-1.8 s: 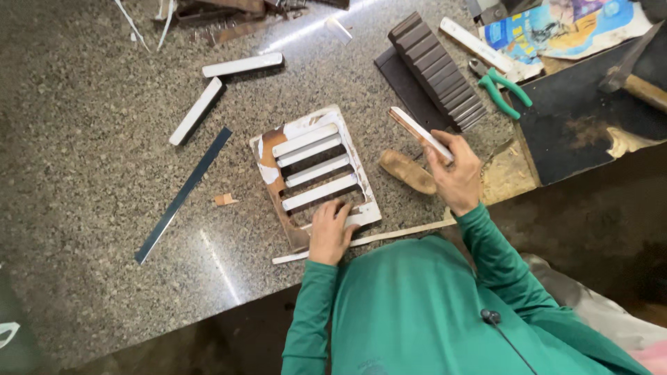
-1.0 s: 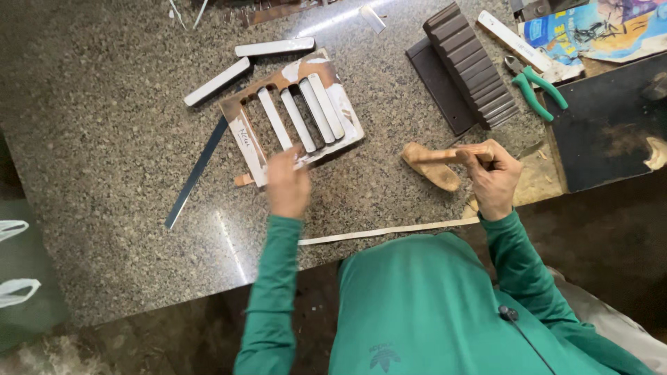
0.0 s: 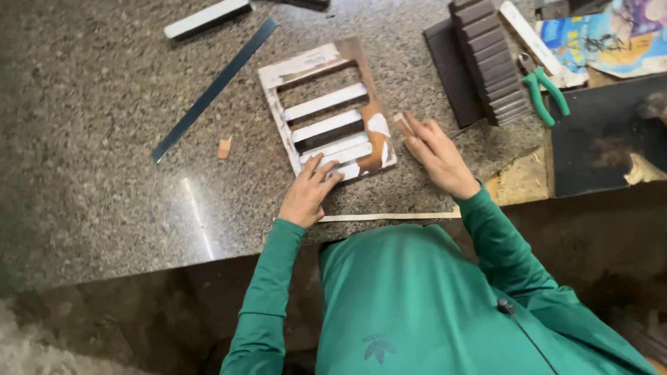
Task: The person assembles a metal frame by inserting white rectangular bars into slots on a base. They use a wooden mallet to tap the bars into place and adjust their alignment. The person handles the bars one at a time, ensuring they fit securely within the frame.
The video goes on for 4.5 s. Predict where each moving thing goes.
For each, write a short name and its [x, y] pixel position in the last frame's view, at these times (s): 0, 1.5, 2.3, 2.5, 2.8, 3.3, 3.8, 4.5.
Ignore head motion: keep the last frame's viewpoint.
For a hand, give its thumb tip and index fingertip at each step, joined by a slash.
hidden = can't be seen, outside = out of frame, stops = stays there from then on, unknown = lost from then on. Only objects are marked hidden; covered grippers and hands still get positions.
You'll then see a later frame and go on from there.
wooden mallet block: [423, 142] [423, 142] [423, 142] [423, 142] [423, 142] [423, 142] [429, 132] [372, 137]
white-topped orange bar: [406, 127] [343, 134] [342, 135] [342, 137] [341, 136] [331, 137] [327, 123] [332, 126]
left hand: [318, 199]/[341, 173] [283, 156]/[270, 137] [285, 159]/[276, 135] [283, 159]/[276, 137] [281, 157]/[277, 136] [280, 152]/[277, 135] [334, 133]/[340, 115] [328, 136]/[337, 123]
right hand: [411, 141]/[404, 117] [329, 144]/[301, 136] [328, 152]/[297, 139] [331, 153]/[298, 141] [327, 151]/[298, 139] [318, 151]/[299, 128] [434, 148]/[444, 128] [388, 152]/[400, 129]

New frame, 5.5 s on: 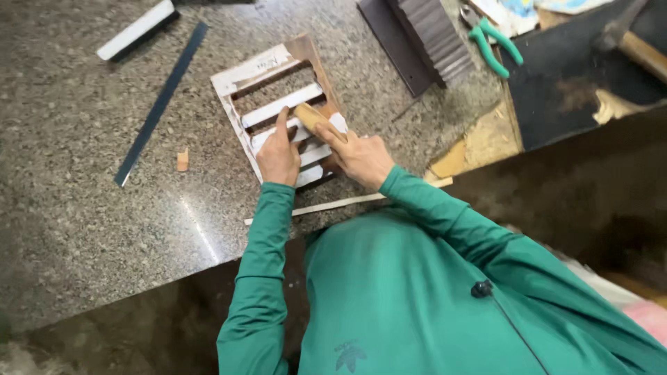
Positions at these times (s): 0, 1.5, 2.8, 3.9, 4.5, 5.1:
wooden die frame base: [283, 112] [293, 123] stops
wooden mallet block: [319, 125] [330, 142] [398, 128] [386, 111] [381, 115] [378, 114]
long white-topped orange bar: [135, 29] [135, 29] [135, 29] [135, 29] [126, 25] [143, 70]
left hand: [296, 142]/[288, 108] [258, 185]/[250, 175] [317, 190]/[303, 160] [270, 159]/[265, 137] [136, 18]/outside [143, 60]/[139, 37]
right hand: [338, 142]/[332, 116] [336, 173]/[324, 150] [405, 142]/[418, 124] [363, 116]/[365, 113] [354, 110]/[356, 108] [352, 108]/[355, 105]

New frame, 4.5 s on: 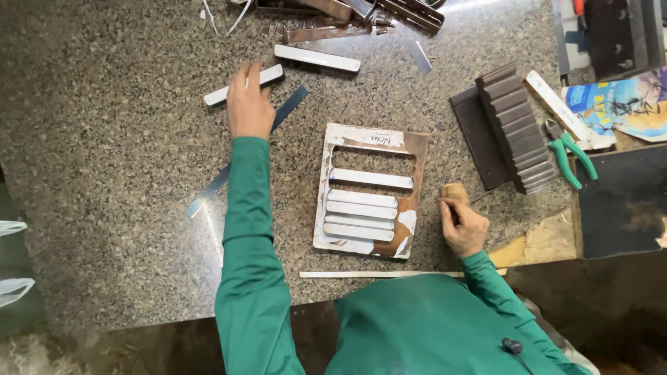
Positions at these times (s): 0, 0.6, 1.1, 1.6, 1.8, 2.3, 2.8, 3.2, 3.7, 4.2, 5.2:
wooden mallet block: [454, 200] [454, 198] [457, 215] stops
long white-topped orange bar: [244, 85] [249, 123] [361, 227] [420, 252] [419, 268] [427, 273] [422, 266] [420, 255] [428, 244] [440, 246] [453, 235]
dark steel loop: [247, 93] hidden hidden hidden hidden hidden hidden hidden [424, 245] [435, 255] [396, 262]
left hand: [267, 92]/[256, 62] [261, 126]/[266, 109] [374, 243]/[384, 225] [397, 266]/[384, 247] [374, 269]/[371, 256] [379, 290]/[382, 278] [379, 291]/[384, 273] [372, 276]/[377, 261] [380, 266]/[383, 260] [399, 274]/[404, 267] [385, 263]/[388, 251]
right hand: [442, 203]/[445, 200] [443, 202]/[446, 200] [433, 242]/[440, 214] [454, 280]/[456, 258] [458, 293]/[456, 271] [490, 280]/[475, 259] [486, 259]/[468, 257] [486, 253]/[468, 246] [490, 249]/[474, 240] [497, 252]/[478, 255] [419, 281]/[418, 254]

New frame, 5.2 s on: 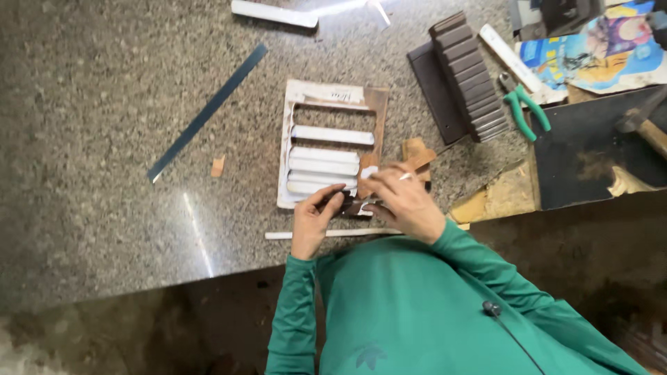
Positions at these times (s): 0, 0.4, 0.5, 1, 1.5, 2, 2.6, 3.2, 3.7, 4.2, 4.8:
wooden die frame base: [332, 146] [332, 146] [332, 146] [334, 139] [334, 140] [328, 143] [273, 113] [280, 122] [304, 119] [304, 119] [309, 126]
dark steel loop: [354, 205] [350, 189] [350, 188] [344, 153] [393, 157] [402, 202] [401, 199] [432, 175] [374, 183] [311, 196] [304, 139]
left hand: [338, 197]/[342, 187] [335, 185]/[343, 178] [336, 183]/[344, 177] [282, 167]/[276, 159] [297, 172]/[277, 158] [310, 204]/[322, 185] [326, 139]/[307, 120] [345, 156]/[339, 135] [332, 220]/[322, 186] [299, 202]/[295, 185] [264, 181]/[250, 169]
right hand: [370, 208]/[366, 178] [361, 197]/[358, 174] [361, 195]/[359, 173] [345, 161]/[346, 143] [386, 171]/[388, 150] [402, 208]/[398, 189] [402, 212]/[398, 191] [447, 158]/[462, 132] [393, 168]/[397, 155] [325, 208]/[310, 179] [291, 155]/[273, 145]

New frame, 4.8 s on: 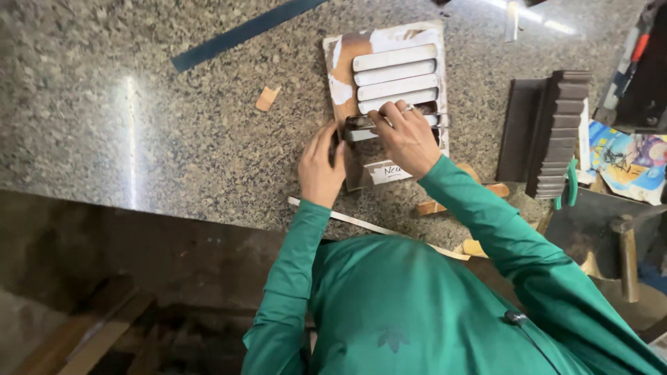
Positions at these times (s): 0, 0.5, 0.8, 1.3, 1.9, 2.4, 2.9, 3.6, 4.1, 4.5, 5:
wooden die frame base: [387, 104] [382, 106] [380, 109] [375, 88] [375, 88] [375, 88] [375, 88] [375, 88] [383, 111] [365, 110] [392, 131]
wooden mallet block: [468, 175] [468, 175] [468, 175] [468, 175] [468, 175] [483, 205] [400, 144] [448, 139] [457, 217] [468, 159] [483, 211]
long white-topped orange bar: [462, 199] [462, 199] [462, 199] [462, 199] [460, 190] [470, 169] [477, 147] stops
dark steel loop: [394, 121] [398, 114] [398, 116] [425, 106] [417, 101] [411, 104] [413, 129] stops
left hand: [340, 143]/[333, 123] [344, 138]/[340, 115] [347, 141]/[341, 116] [422, 128]/[423, 102] [452, 105]/[458, 90] [442, 114]/[451, 87] [337, 132]/[328, 111] [330, 139]/[324, 118] [358, 59]/[362, 34] [319, 141]/[303, 115] [374, 217]/[364, 191]
right hand: [381, 133]/[372, 113] [386, 131]/[374, 106] [379, 131]/[372, 109] [488, 203]/[512, 184] [491, 216]/[538, 192] [515, 218]/[539, 197] [422, 190]/[448, 155] [450, 168]/[480, 141] [469, 241]/[485, 221] [472, 180]/[495, 156] [493, 232]/[500, 208]

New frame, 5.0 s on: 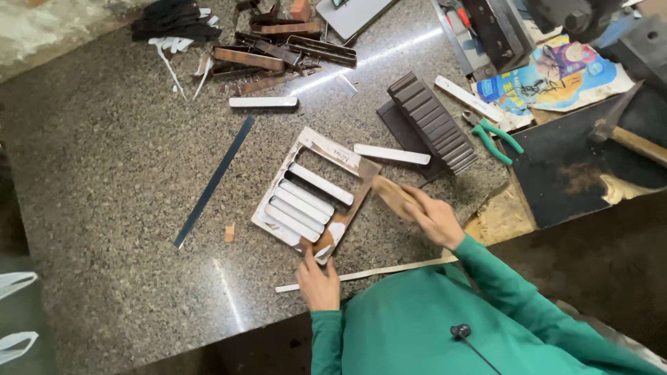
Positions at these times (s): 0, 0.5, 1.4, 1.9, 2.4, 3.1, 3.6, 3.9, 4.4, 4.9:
wooden die frame base: [316, 195] [323, 188] [327, 183] [327, 183] [327, 183] [328, 180] [325, 176] [323, 175] [320, 175] [321, 181]
long white-topped orange bar: [392, 154] [388, 141] [379, 203] [349, 209] [361, 206] [350, 183] [341, 175] [343, 180] [342, 182] [336, 181]
left hand: [330, 259]/[307, 247] [338, 254]/[334, 229] [362, 238]/[355, 225] [335, 232]/[332, 215] [357, 229]/[347, 214] [286, 199]/[282, 191] [286, 196]/[282, 189] [285, 196]/[279, 187] [285, 193]/[281, 184] [293, 180]/[286, 186]
right hand: [407, 205]/[404, 186] [397, 186]/[398, 174] [374, 222]/[374, 193] [356, 225]/[345, 208] [346, 216]/[346, 190] [332, 185]/[322, 168] [327, 172]/[302, 167] [321, 180]/[300, 173] [323, 184]/[303, 173] [322, 186]/[304, 170]

